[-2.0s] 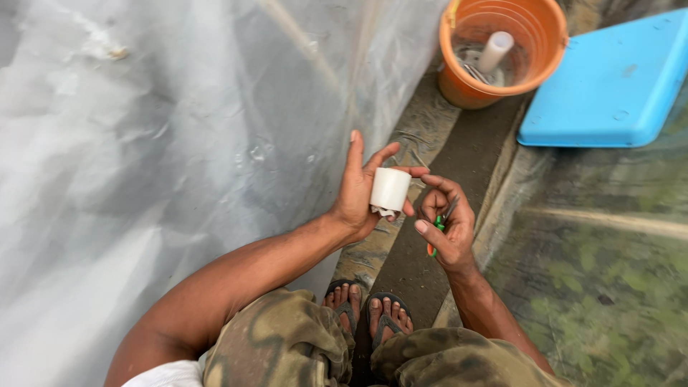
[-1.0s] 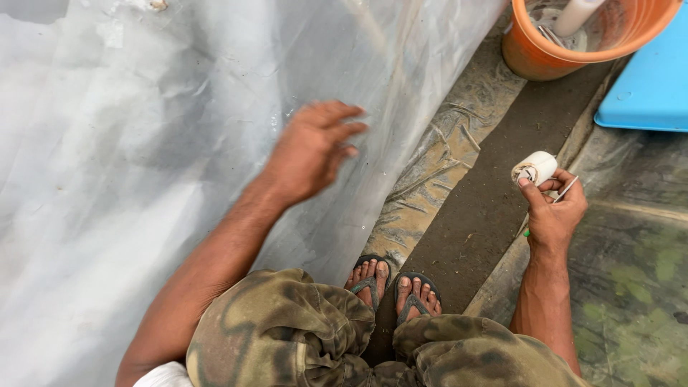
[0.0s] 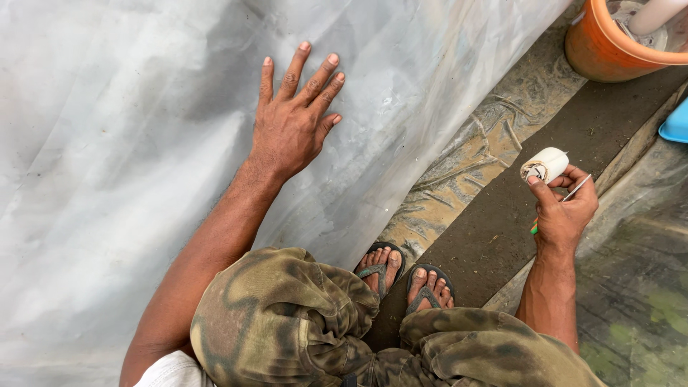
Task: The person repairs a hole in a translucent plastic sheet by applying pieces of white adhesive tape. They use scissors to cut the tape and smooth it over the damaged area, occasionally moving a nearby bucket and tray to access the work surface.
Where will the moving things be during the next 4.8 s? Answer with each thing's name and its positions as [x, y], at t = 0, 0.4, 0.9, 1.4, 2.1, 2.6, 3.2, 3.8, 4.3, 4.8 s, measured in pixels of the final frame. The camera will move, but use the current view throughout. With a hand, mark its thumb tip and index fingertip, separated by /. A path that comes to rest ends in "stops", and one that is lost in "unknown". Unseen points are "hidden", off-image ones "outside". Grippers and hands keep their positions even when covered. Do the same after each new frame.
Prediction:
white tape roll: [545, 167] [543, 166] [547, 171] [551, 174] [601, 197] [560, 167] [548, 155] stops
green and orange scissors: [560, 202] [557, 199] [564, 207] [566, 208] [605, 237] [570, 203] [591, 177] [612, 83] [503, 108] [496, 112]
orange bucket: [629, 34] [629, 34] [629, 34] [629, 34] [629, 34] [629, 34] [629, 34] outside outside outside
translucent plastic sheet: [215, 145] [215, 145] [215, 145] [215, 145] [215, 145] [215, 145] [215, 145] [215, 145] [215, 145] outside
left hand: [339, 119]/[343, 81] [340, 121]/[340, 93] [359, 183]/[356, 171] [385, 156]/[398, 129] [384, 228]/[402, 206] [407, 241]/[431, 218] [423, 216]/[438, 191] [440, 196]/[451, 173] [448, 142]/[456, 112] [413, 105]/[432, 62]
right hand: [533, 179]/[557, 168] [530, 178]/[555, 167] [535, 183]/[558, 172] [539, 184]/[560, 174] [582, 207]/[604, 201] [557, 172]/[559, 177] [606, 133]/[601, 149] [669, 33]/[645, 56] [530, 53]/[504, 70] [495, 73]/[492, 75]

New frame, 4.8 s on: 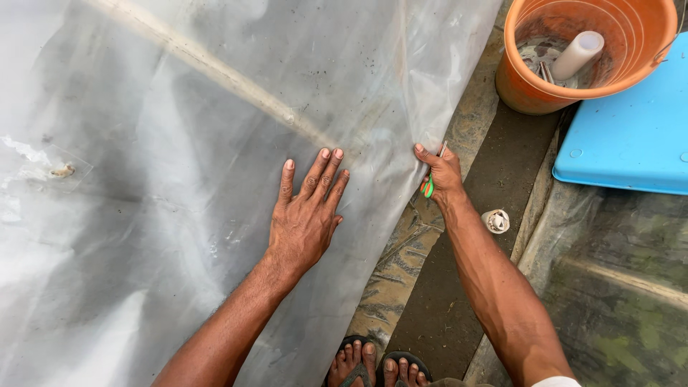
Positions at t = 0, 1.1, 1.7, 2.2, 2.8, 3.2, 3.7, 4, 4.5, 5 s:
green and orange scissors: [431, 181] [414, 206] [426, 203] [431, 199] [497, 190] [546, 183] [616, 174] [623, 169] outside outside
blue plastic tray: [632, 129] [632, 129] [632, 129] [632, 129] [632, 129] [632, 129] [632, 129] [627, 112] [629, 178] [518, 287]
translucent plastic sheet: [220, 172] [234, 199] [173, 233] [167, 252] [172, 238] [172, 238] [217, 239] [215, 248] [207, 259] [164, 274]
left hand: [341, 218]/[347, 174] [365, 188]/[375, 143] [371, 206]/[374, 161] [376, 220]/[379, 175] [367, 342]/[384, 302] [374, 327]/[376, 308] [361, 328]/[366, 311] [358, 326]/[363, 311] [362, 317]/[363, 310] [360, 334]/[358, 324]
right hand: [418, 145]/[417, 144] [425, 148]/[426, 170] [430, 143]/[444, 163] [435, 140]/[446, 164] [426, 189]/[445, 185] [467, 198]/[472, 195] [652, 139]/[661, 136] outside/[667, 137] outside [597, 341]/[599, 345]

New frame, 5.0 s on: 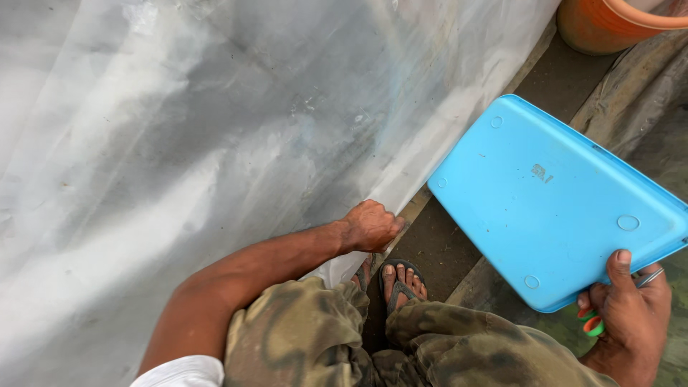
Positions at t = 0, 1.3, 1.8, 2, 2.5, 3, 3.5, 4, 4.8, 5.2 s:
white tape roll: [534, 138] [534, 138] [534, 138] [534, 138] [534, 138] [534, 138] [534, 138] [534, 138] [534, 138] [494, 137]
green and orange scissors: [607, 312] hidden hidden [420, 189] hidden hidden hidden hidden hidden [499, 177]
blue plastic tray: [554, 199] [382, 131] [344, 113] [328, 108] [336, 95] stops
translucent plastic sheet: [220, 140] [255, 100] [246, 109] [244, 110] [247, 111] [259, 86] stops
left hand: [385, 232]/[385, 225] [419, 255]/[418, 247] [382, 225]/[398, 215] [382, 218]/[391, 212] [383, 210]/[390, 203] [350, 114]/[368, 63] [374, 224]/[382, 203] [359, 143]/[382, 121] [413, 222]/[402, 207] [430, 186]/[419, 164]
right hand: [620, 244]/[617, 255] [459, 162]/[438, 164] [426, 140]/[407, 146] [428, 139]/[409, 147] [399, 145]/[413, 125] [380, 174]/[402, 115] [427, 164]/[430, 148] [452, 161]/[452, 158] [505, 138]/[555, 139] [489, 148]/[509, 139]

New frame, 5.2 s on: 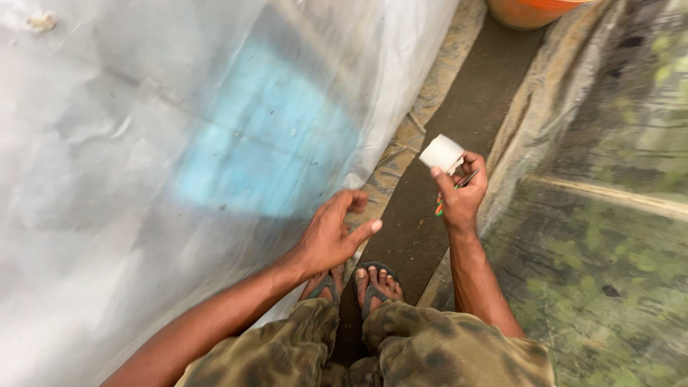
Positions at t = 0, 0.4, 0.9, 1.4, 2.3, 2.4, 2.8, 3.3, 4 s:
white tape roll: [442, 155] [362, 196] [307, 192] [303, 199] [298, 202] [296, 200] [284, 189] [269, 169] [276, 156]
green and orange scissors: [451, 196] [396, 222] [385, 210] [373, 196] [358, 195] [354, 190] [347, 162] [330, 140] [327, 140]
left hand: [380, 229]/[368, 202] [359, 208]/[355, 195] [305, 197]/[304, 193] [310, 206]/[307, 198] [310, 209]/[308, 193] [306, 205]/[306, 191] [303, 191]/[292, 192] [302, 182]/[283, 167] [311, 173]/[284, 161]
right hand: [437, 168]/[457, 155] [369, 210]/[379, 185] [516, 325]/[442, 307] [341, 185]/[332, 178] [322, 187]/[326, 189] [320, 184]/[324, 186] [317, 169]/[324, 171] [298, 151]/[305, 151] [293, 140]/[299, 141]

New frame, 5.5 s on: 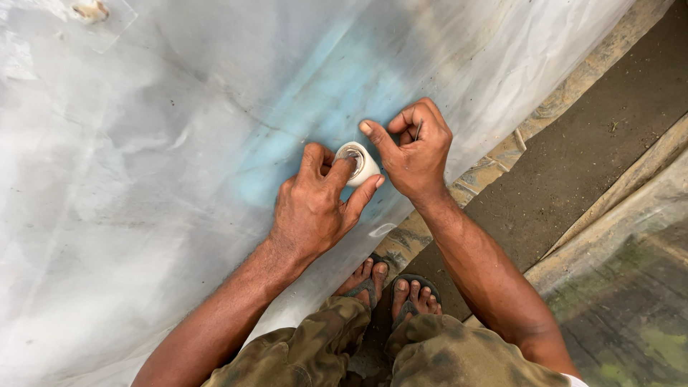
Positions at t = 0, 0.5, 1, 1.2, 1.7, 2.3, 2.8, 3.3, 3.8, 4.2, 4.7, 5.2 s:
white tape roll: [357, 163] [355, 164] [358, 163] [359, 165] [363, 158] [362, 161] [360, 155] [365, 155] [367, 163] [370, 169] [363, 169] [364, 169]
green and orange scissors: [417, 133] [416, 137] [419, 130] [420, 142] [428, 123] [429, 133] [423, 117] [483, 265] [470, 323] [478, 281] [431, 270] [412, 202]
right hand: [368, 125]/[394, 136] [374, 138]/[401, 137] [366, 132]/[400, 135] [372, 142]/[405, 140] [382, 127]/[413, 137] [384, 135]/[406, 142] [378, 120]/[401, 127] [534, 229]/[453, 229] [563, 386]/[503, 360] [487, 254]/[466, 249] [428, 260]/[411, 252] [418, 213]/[401, 193]

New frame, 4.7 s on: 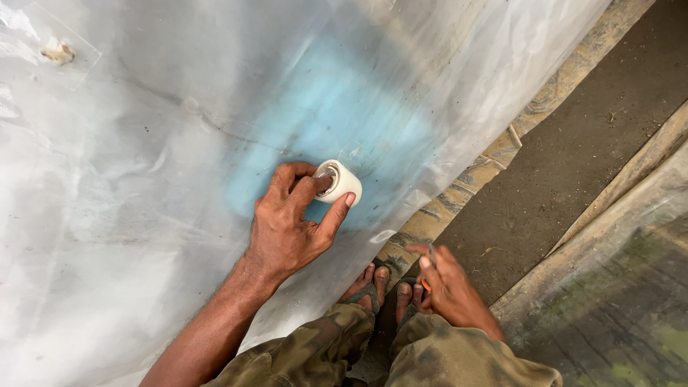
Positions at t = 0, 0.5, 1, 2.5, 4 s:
white tape roll: [338, 183] [340, 182] [339, 184] [336, 186] [336, 217]
green and orange scissors: [428, 274] [397, 209] [392, 203] [382, 195] [415, 151]
left hand: [349, 199]/[330, 177] [347, 199]/[329, 180] [345, 199]/[329, 182] [343, 201]/[326, 183] [335, 227]/[327, 211]
right hand: [423, 265]/[408, 257] [404, 220]/[386, 201] [405, 226]/[388, 202] [393, 215]/[377, 194] [388, 151]/[398, 146]

